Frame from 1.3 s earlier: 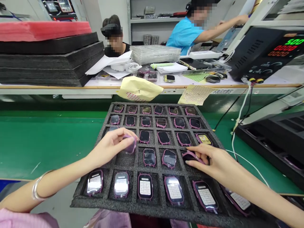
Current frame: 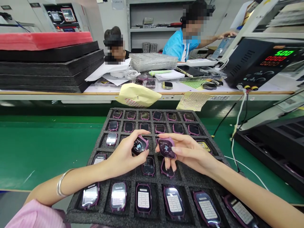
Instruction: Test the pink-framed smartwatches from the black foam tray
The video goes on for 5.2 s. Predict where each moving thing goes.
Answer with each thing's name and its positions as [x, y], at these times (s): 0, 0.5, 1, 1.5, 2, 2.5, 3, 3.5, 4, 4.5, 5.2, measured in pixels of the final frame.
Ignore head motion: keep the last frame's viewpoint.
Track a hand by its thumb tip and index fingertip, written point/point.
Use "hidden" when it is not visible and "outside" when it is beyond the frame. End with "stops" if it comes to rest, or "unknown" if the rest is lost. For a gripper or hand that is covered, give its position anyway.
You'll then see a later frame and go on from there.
pink-framed smartwatch: [140, 146] [139, 148] [138, 147] [138, 147] [136, 148] [143, 147] [145, 150] [145, 151] [137, 156] [130, 157] hidden
pink-framed smartwatch: [166, 148] [166, 151] [168, 150] [168, 149] [174, 153] [165, 149] [166, 150] [166, 151] [197, 169] [196, 169] [193, 169]
pink-framed smartwatch: [168, 168] [168, 168] [168, 168] [168, 168] [168, 168] [168, 168] [168, 168] [168, 168] [168, 168] [167, 166] [172, 146]
left hand: [146, 150]/[150, 136] [144, 152]/[149, 142] [143, 150]/[148, 140] [142, 151]/[147, 141] [141, 152]/[147, 140] [145, 151]/[150, 138] [146, 152]/[152, 141] [150, 152]/[152, 144] [141, 168]/[145, 146] [135, 170]/[137, 151] [157, 166]/[152, 162]
right hand: [172, 150]/[158, 136] [170, 154]/[157, 140] [172, 154]/[159, 140] [171, 152]/[160, 139] [179, 157]/[167, 143] [165, 151]/[157, 139] [165, 152]/[157, 140] [164, 162]/[158, 142] [196, 175]/[185, 158] [164, 168]/[163, 159] [163, 142]/[164, 145]

